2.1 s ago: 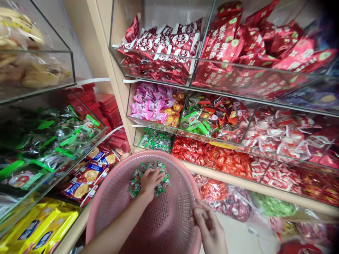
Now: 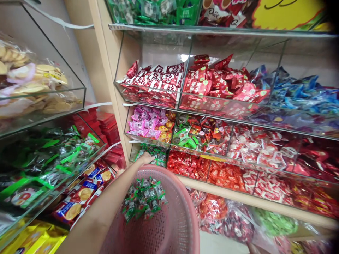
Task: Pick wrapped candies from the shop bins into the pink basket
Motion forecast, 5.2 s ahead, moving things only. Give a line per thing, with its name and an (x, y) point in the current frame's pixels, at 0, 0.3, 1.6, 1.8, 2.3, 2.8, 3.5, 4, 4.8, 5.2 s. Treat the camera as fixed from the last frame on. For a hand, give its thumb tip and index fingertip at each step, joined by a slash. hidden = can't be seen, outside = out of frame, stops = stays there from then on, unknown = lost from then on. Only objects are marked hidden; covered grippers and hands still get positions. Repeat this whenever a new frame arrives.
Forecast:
green-edged wrapped candy: hidden hidden (157, 195) (159, 194) (154, 198) (156, 205) (156, 224) (133, 188) hidden hidden
left hand: (155, 159)/(152, 161) (149, 157)/(151, 161) (151, 187)/(151, 194) (151, 187)/(152, 193) (147, 187)/(151, 193) (152, 196)/(156, 191) (152, 213)/(154, 216) (135, 180)/(133, 182) unknown

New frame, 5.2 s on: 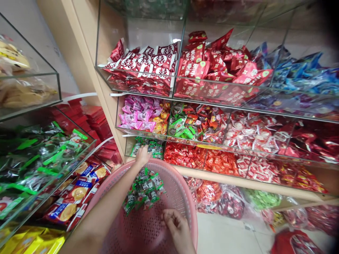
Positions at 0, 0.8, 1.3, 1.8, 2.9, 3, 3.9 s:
green-edged wrapped candy: hidden (149, 148) (152, 180) (150, 180) (154, 208) (154, 215) (128, 182)
left hand: (152, 152)/(150, 148) (152, 152)/(151, 148) (156, 187)/(156, 170) (145, 176)/(146, 179) (151, 209)/(148, 214) (153, 221)/(150, 224) (131, 184)/(130, 185)
right hand: (165, 214)/(162, 215) (165, 208)/(162, 210) (156, 178)/(154, 177) (158, 183)/(158, 186) (161, 200)/(162, 207) (159, 204)/(161, 211) (158, 208)/(159, 213)

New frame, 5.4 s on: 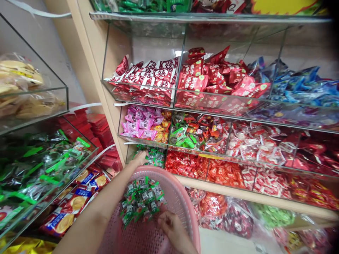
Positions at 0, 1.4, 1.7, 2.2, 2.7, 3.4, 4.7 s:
green-edged wrapped candy: hidden (145, 188) (147, 203) (145, 216) (143, 202) hidden hidden
left hand: (147, 162)/(148, 157) (140, 188)/(139, 193) (142, 206)/(142, 214) (143, 219)/(143, 226) (135, 224)/(134, 222) (133, 225)/(132, 221) (133, 225)/(131, 222)
right hand: (158, 219)/(160, 226) (151, 183)/(149, 190) (152, 192)/(152, 203) (150, 208)/(150, 208) (143, 208)/(143, 195) (138, 202)/(137, 193) (151, 169)/(152, 163)

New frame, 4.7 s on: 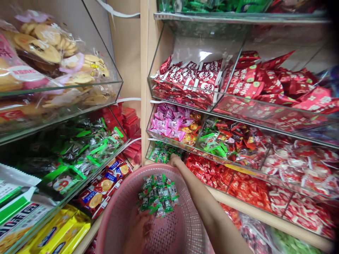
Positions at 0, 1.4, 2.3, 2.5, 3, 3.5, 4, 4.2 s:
green-edged wrapped candy: hidden (163, 203) (172, 218) (175, 213) (176, 204) (169, 197) (178, 205) (182, 204)
left hand: (151, 216)/(148, 212) (157, 193)/(156, 197) (152, 201)/(153, 205) (149, 203)/(149, 205) (149, 207)/(148, 209) (150, 205)/(151, 207) (170, 182)/(170, 183) (172, 191)/(173, 191)
right hand: (168, 167)/(169, 161) (171, 207)/(167, 216) (175, 211)/(167, 210) (181, 205)/(171, 207) (177, 197)/(178, 201) (171, 191)/(172, 196) (181, 201)/(181, 204) (184, 198)/(185, 201)

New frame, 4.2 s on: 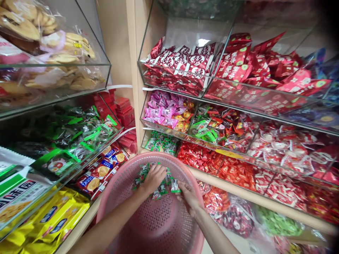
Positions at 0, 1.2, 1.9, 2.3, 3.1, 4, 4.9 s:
green-edged wrapped candy: hidden hidden hidden hidden hidden (160, 186) (160, 193)
left hand: (165, 175)/(166, 175) (167, 188)/(170, 192) (129, 190)/(136, 186) (128, 191)/(136, 186) (127, 194)/(129, 191) (156, 187)/(157, 185) (154, 191)/(153, 195)
right hand: (177, 181)/(177, 184) (171, 171)/(172, 177) (175, 179)/(173, 182) (173, 177)/(170, 182) (149, 152)/(154, 149) (166, 188)/(161, 181) (168, 194)/(159, 196)

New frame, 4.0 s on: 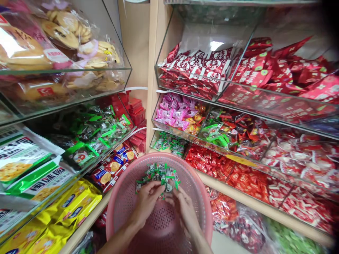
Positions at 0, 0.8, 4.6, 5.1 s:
pink plastic basket: (159, 210) (159, 210) (155, 175) (155, 183)
green-edged wrapped candy: (169, 186) (169, 193) hidden hidden
left hand: (165, 186)/(166, 185) (163, 190)/(161, 194) (143, 162)/(146, 156) (144, 161)/(148, 158)
right hand: (175, 188)/(169, 181) (176, 194)/(167, 195) unknown

